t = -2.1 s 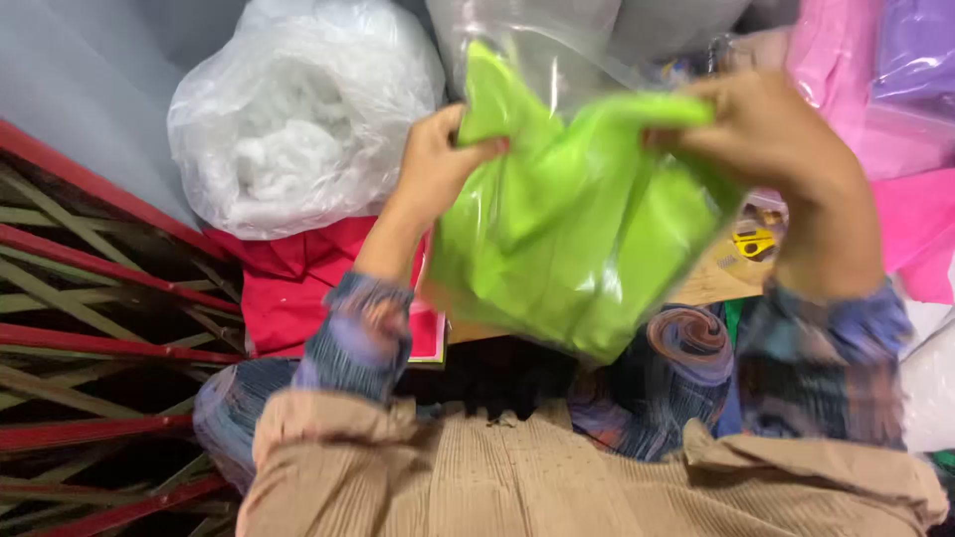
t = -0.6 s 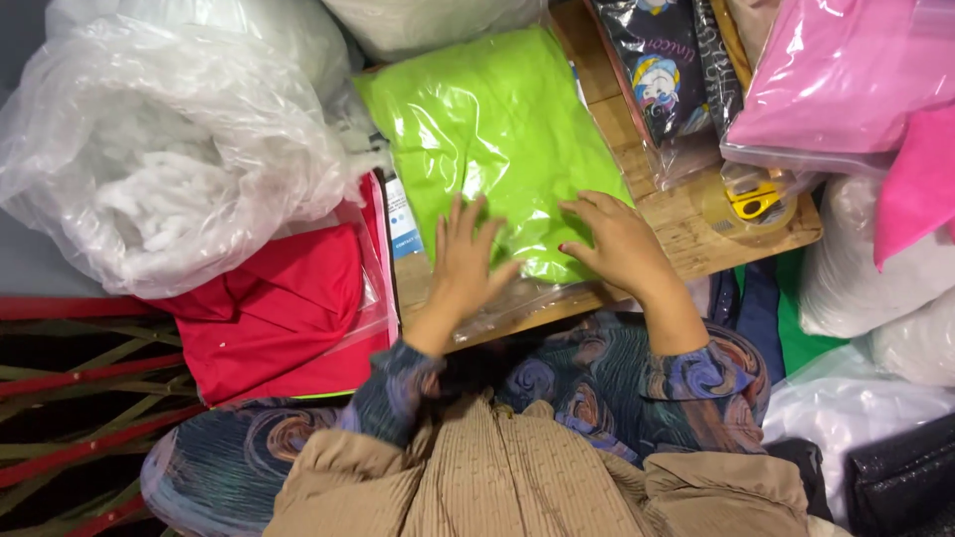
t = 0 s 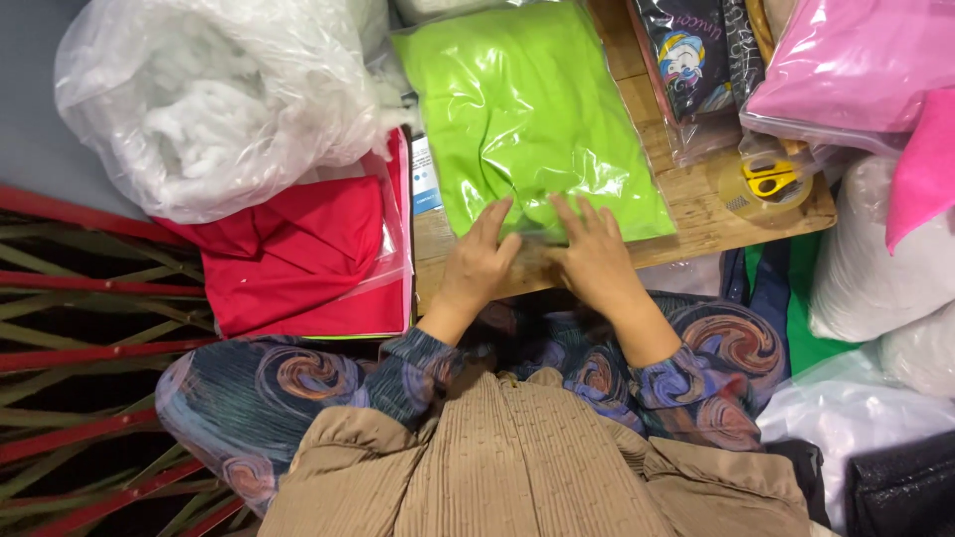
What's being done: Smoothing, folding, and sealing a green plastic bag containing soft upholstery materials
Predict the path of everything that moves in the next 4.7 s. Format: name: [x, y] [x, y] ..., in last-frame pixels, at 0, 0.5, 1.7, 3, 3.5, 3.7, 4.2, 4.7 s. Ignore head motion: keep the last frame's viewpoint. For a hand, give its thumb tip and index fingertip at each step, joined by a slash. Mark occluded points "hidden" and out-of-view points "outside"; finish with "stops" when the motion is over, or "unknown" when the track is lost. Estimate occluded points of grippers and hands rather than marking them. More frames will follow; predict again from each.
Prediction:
clear plastic bag of lime green fabric: [525, 127] [530, 132] [532, 125] [518, 140] [535, 146] stops
left hand: [517, 228]/[507, 236] [501, 231]/[498, 226] [562, 155]/[558, 119] [560, 209]/[544, 154] [519, 294]/[515, 252] [539, 286]/[534, 278] [517, 255]/[517, 245] [499, 253]/[496, 246]
right hand: [555, 264]/[545, 252] [549, 228]/[550, 219] [483, 251]/[496, 251] [620, 189]/[621, 157] [604, 269]/[606, 271] [585, 272]/[588, 249] [609, 238]/[603, 222] [611, 230]/[600, 220]

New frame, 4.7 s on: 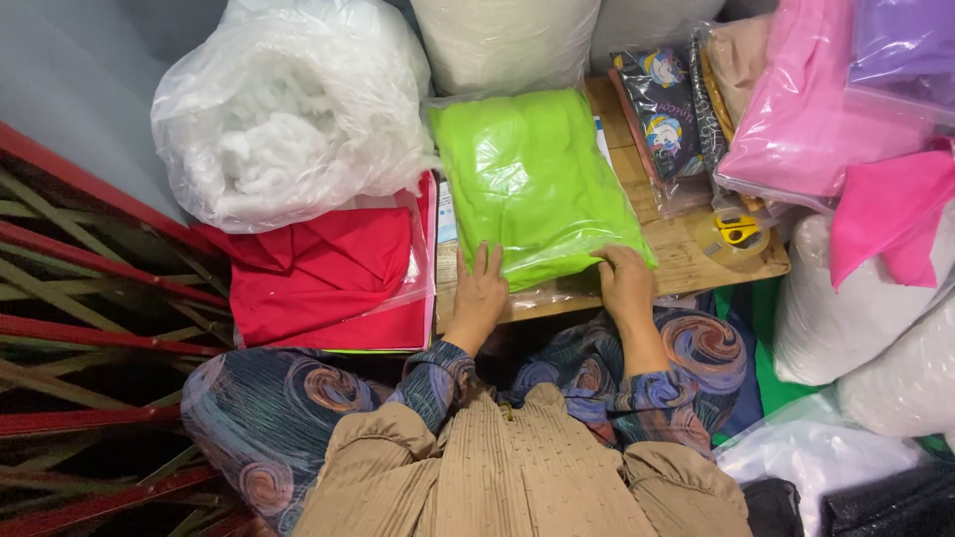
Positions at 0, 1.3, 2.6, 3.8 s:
clear plastic bag of lime green fabric: [537, 189] [537, 180] [520, 180] [521, 201]
left hand: [501, 282]/[499, 277] [524, 247]/[525, 251] [463, 243]/[451, 231] [480, 244]/[463, 248]
right hand: [600, 266]/[591, 256] [549, 274]/[547, 249] [501, 311]/[502, 279] [516, 326]/[506, 304]

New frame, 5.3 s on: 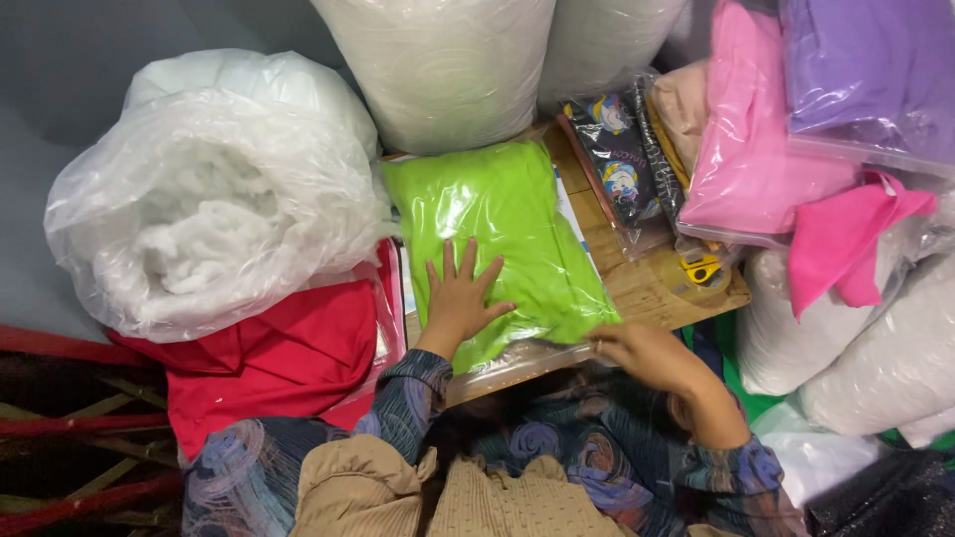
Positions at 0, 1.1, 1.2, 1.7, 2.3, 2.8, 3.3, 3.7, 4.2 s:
clear plastic bag of lime green fabric: [497, 254] [478, 245] [475, 248] [471, 247] [463, 258] stops
left hand: [515, 307]/[500, 260] [434, 394]/[443, 376] [435, 387]/[443, 382] [440, 380]/[439, 379] [430, 365]/[428, 357] [426, 351]/[421, 349] [430, 350]/[422, 348] [430, 342]/[424, 347] [430, 341]/[426, 346]
right hand: [602, 351]/[589, 338] [504, 368]/[489, 332] [493, 398]/[481, 364] [484, 406]/[467, 370] [454, 365]/[455, 359] [451, 359]/[452, 354] stops

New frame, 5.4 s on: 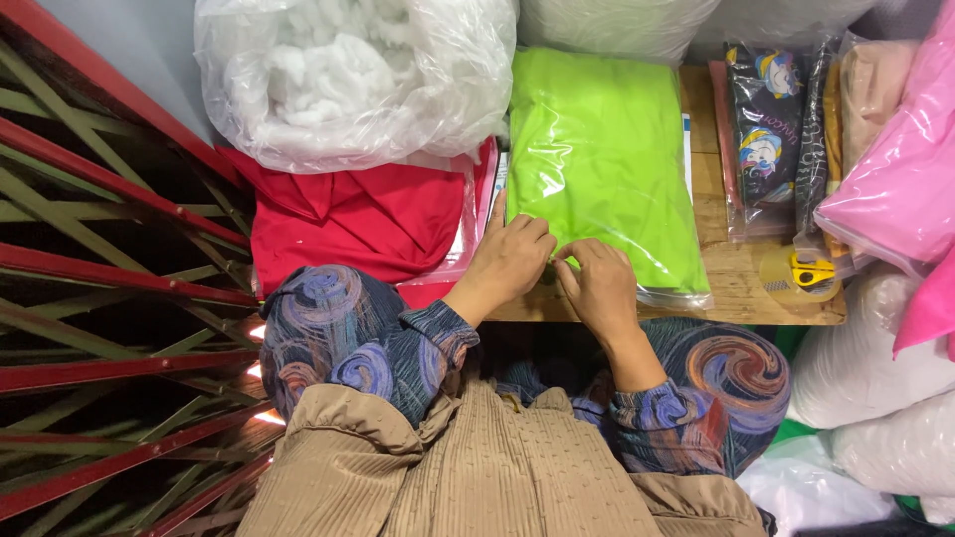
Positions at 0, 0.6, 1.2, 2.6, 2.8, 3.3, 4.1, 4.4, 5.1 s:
right hand: [556, 264]/[562, 259] [561, 264]/[565, 258] [558, 268]/[563, 250] [561, 269]/[570, 240] [564, 270]/[571, 242] [566, 271]/[575, 242] stops

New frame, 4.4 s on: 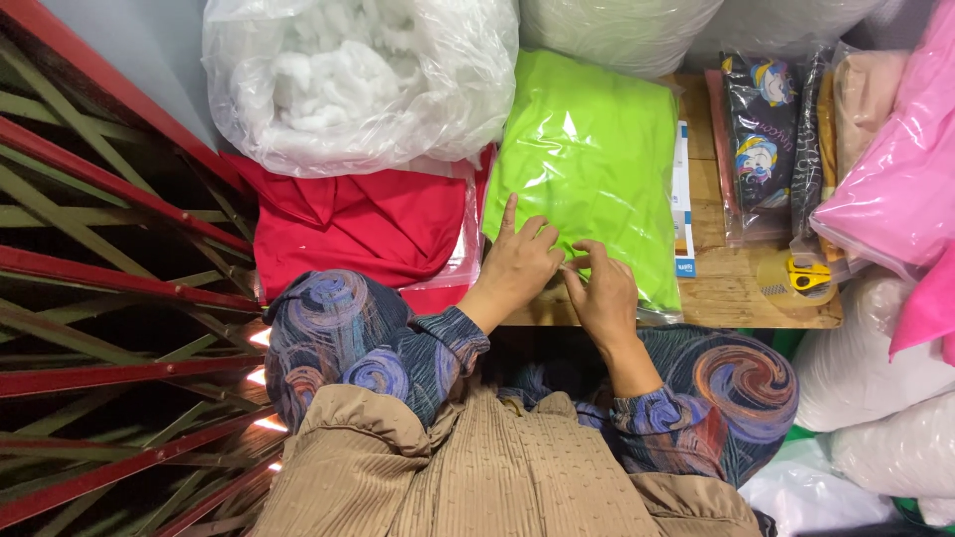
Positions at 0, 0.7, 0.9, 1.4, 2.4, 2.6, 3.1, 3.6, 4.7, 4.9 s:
left hand: [557, 251]/[549, 254] [559, 253]/[551, 257] [564, 256]/[555, 260] [563, 254]/[556, 258] [567, 258]/[560, 263] stops

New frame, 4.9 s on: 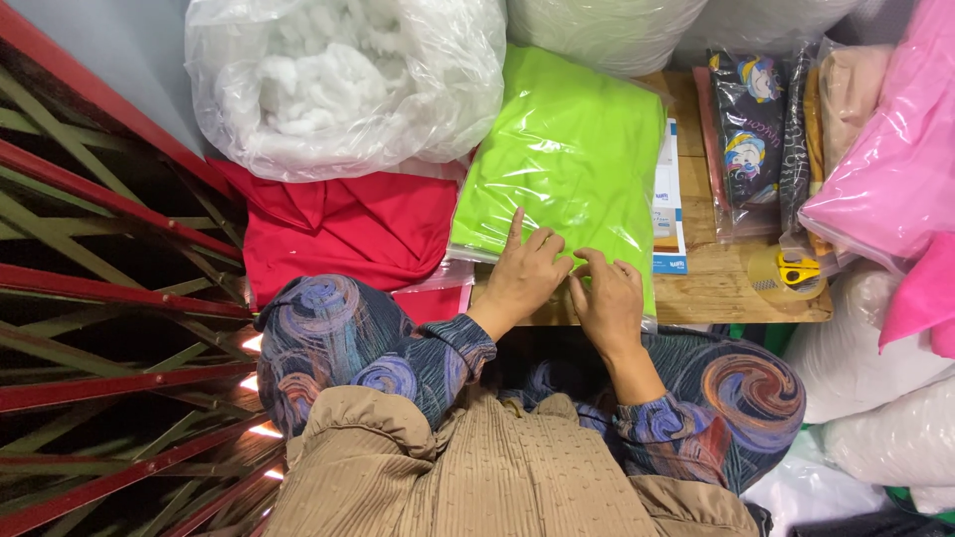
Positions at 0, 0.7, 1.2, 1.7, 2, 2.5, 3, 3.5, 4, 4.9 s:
clear plastic bag of lime green fabric: [563, 175] [563, 173] [563, 156] [583, 126] [575, 107] [557, 125] stops
left hand: [566, 256]/[556, 265] [565, 253]/[557, 263] [560, 237]/[555, 243] [589, 169]/[573, 176] [570, 152]/[563, 144] [525, 195]/[527, 194] [545, 204]/[543, 195] [546, 193]/[544, 193] [549, 195]/[546, 193] [553, 199]/[548, 194]
right hand: [574, 280]/[577, 254] [582, 281]/[588, 256] [621, 265]/[621, 251] [700, 185]/[707, 179] [691, 165]/[706, 152] [656, 193]/[657, 184] [668, 188]/[668, 182] [671, 183]/[671, 179] [664, 183]/[666, 179] [659, 185]/[661, 182]

